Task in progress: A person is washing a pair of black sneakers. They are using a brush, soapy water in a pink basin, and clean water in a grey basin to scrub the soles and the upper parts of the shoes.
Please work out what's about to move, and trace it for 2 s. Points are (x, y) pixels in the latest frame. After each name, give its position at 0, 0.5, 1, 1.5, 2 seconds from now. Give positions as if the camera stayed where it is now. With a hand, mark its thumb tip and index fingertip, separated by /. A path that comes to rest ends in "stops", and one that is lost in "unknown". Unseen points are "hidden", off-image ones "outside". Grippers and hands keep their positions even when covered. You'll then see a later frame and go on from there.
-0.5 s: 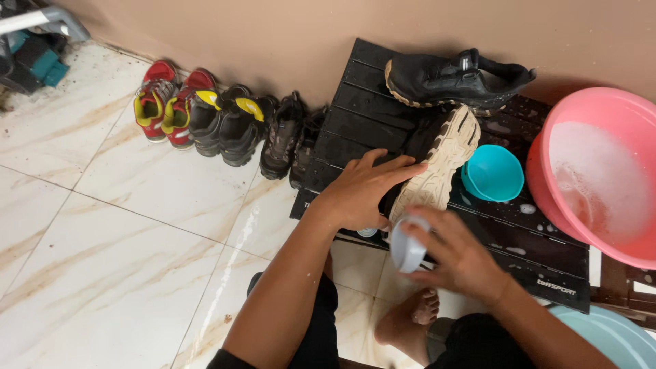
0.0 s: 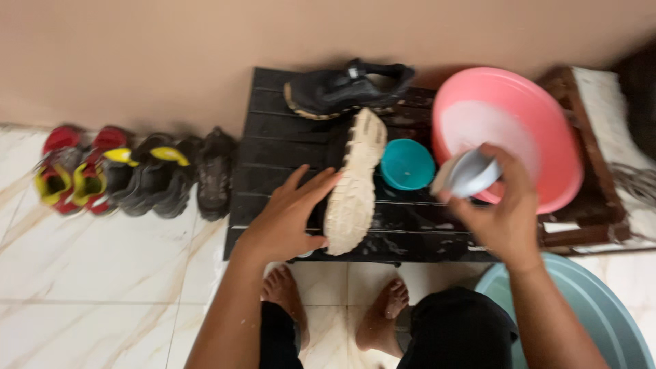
pale blue scrub brush: (467, 174) (485, 171) (363, 210) (362, 202) (364, 212)
right hand: (448, 195)/(484, 150) (475, 184)/(488, 164) (348, 239)/(363, 179) (354, 230)/(361, 168) (354, 251)/(367, 179)

